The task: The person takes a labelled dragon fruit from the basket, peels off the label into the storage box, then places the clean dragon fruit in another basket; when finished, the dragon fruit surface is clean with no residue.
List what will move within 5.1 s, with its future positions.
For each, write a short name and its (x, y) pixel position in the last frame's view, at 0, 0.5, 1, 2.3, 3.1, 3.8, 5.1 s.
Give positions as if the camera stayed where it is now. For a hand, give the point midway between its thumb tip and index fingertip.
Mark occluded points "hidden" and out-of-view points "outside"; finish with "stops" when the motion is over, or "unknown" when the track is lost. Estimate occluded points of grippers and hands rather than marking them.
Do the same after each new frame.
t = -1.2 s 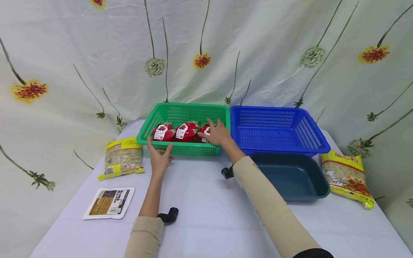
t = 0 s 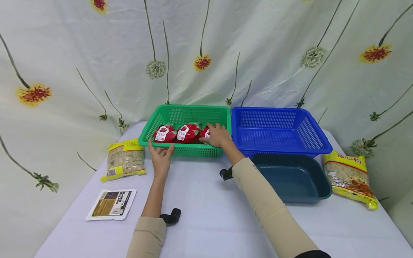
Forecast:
red dragon fruit: (207, 134) (207, 134) (207, 134) (217, 129) (218, 194) (217, 189) (212, 185)
white fruit label sticker: (207, 134) (207, 134) (207, 134) (225, 131) (224, 195) (225, 190) (222, 182)
left hand: (153, 141) (153, 141) (153, 141) (153, 141) (153, 141) (154, 141) (171, 143)
right hand: (195, 131) (194, 131) (194, 130) (207, 117) (201, 195) (214, 181) (214, 180)

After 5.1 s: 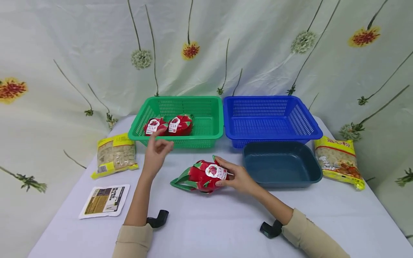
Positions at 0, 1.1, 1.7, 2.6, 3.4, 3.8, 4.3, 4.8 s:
white fruit label sticker: (216, 172) (213, 168) (214, 169) (263, 150) (262, 168) stops
left hand: (162, 136) (192, 165) (193, 166) (195, 167) (195, 166) (197, 168) (196, 172) (194, 173)
right hand: (208, 171) (212, 165) (214, 165) (261, 146) (252, 165) (253, 165) (253, 169) (289, 123)

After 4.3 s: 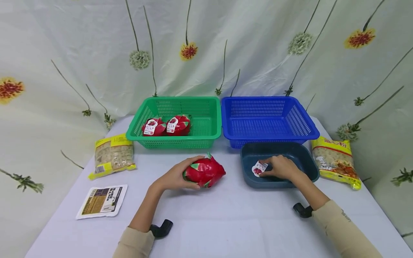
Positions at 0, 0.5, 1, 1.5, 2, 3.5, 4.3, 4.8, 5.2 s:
red dragon fruit: (205, 172) (206, 172) (229, 121) (260, 103) (257, 119) (286, 121) (282, 122) stops
left hand: (194, 172) (192, 173) (213, 124) (250, 101) (247, 115) (269, 120) (220, 94) (132, 121) (143, 133)
right hand: (251, 169) (287, 123) (295, 126) (296, 126) (296, 126) (295, 126) (296, 126) (279, 126) (201, 107)

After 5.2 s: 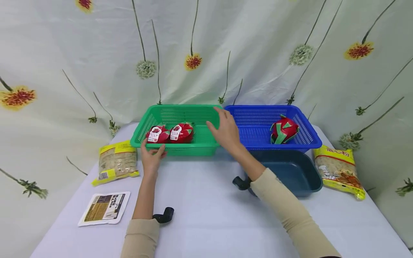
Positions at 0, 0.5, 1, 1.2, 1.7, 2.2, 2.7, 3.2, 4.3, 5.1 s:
red dragon fruit: (182, 133) (181, 133) (180, 133) (181, 133) (190, 126) (202, 134) (214, 197) (211, 192) (206, 179) (207, 178)
white fruit label sticker: (176, 133) (175, 133) (176, 132) (177, 132) (185, 124) (200, 138) (214, 204) (213, 199) (215, 179) (214, 179)
left hand: (147, 141) (147, 142) (147, 142) (147, 142) (147, 141) (147, 141) (147, 141) (147, 141) (160, 142) (202, 176)
right hand: (205, 115) (170, 121) (169, 128) (170, 128) (180, 119) (196, 131) (206, 192) (207, 185) (210, 171) (210, 171)

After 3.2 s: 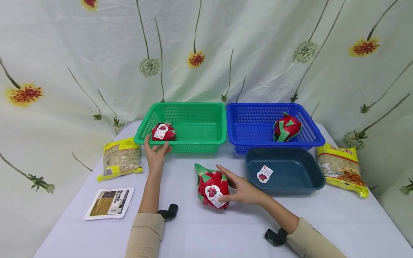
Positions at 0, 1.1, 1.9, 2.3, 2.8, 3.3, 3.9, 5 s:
red dragon fruit: (213, 188) (208, 175) (210, 175) (208, 172) (208, 172) (210, 173) (214, 174) (214, 175)
white fruit label sticker: (215, 196) (218, 175) (217, 176) (215, 173) (215, 173) (217, 173) (222, 182) (277, 175)
left hand: (151, 138) (163, 139) (204, 172) (202, 171) (202, 170) (203, 171) (206, 173) (206, 173)
right hand: (210, 181) (212, 168) (213, 168) (214, 167) (214, 166) (217, 168) (226, 173) (265, 166)

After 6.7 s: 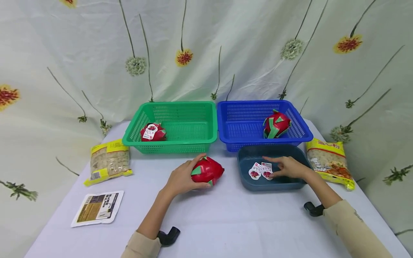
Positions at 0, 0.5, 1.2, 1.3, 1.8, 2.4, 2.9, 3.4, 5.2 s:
red dragon fruit: (206, 171) (207, 171) (204, 172) (203, 173) (209, 164) (252, 95) (255, 120) (254, 125) (254, 124)
left hand: (199, 169) (199, 168) (192, 170) (190, 170) (194, 160) (238, 98) (245, 118) (243, 122) (123, 135)
right hand: (258, 167) (258, 170) (271, 143) (281, 130) (287, 128) stops

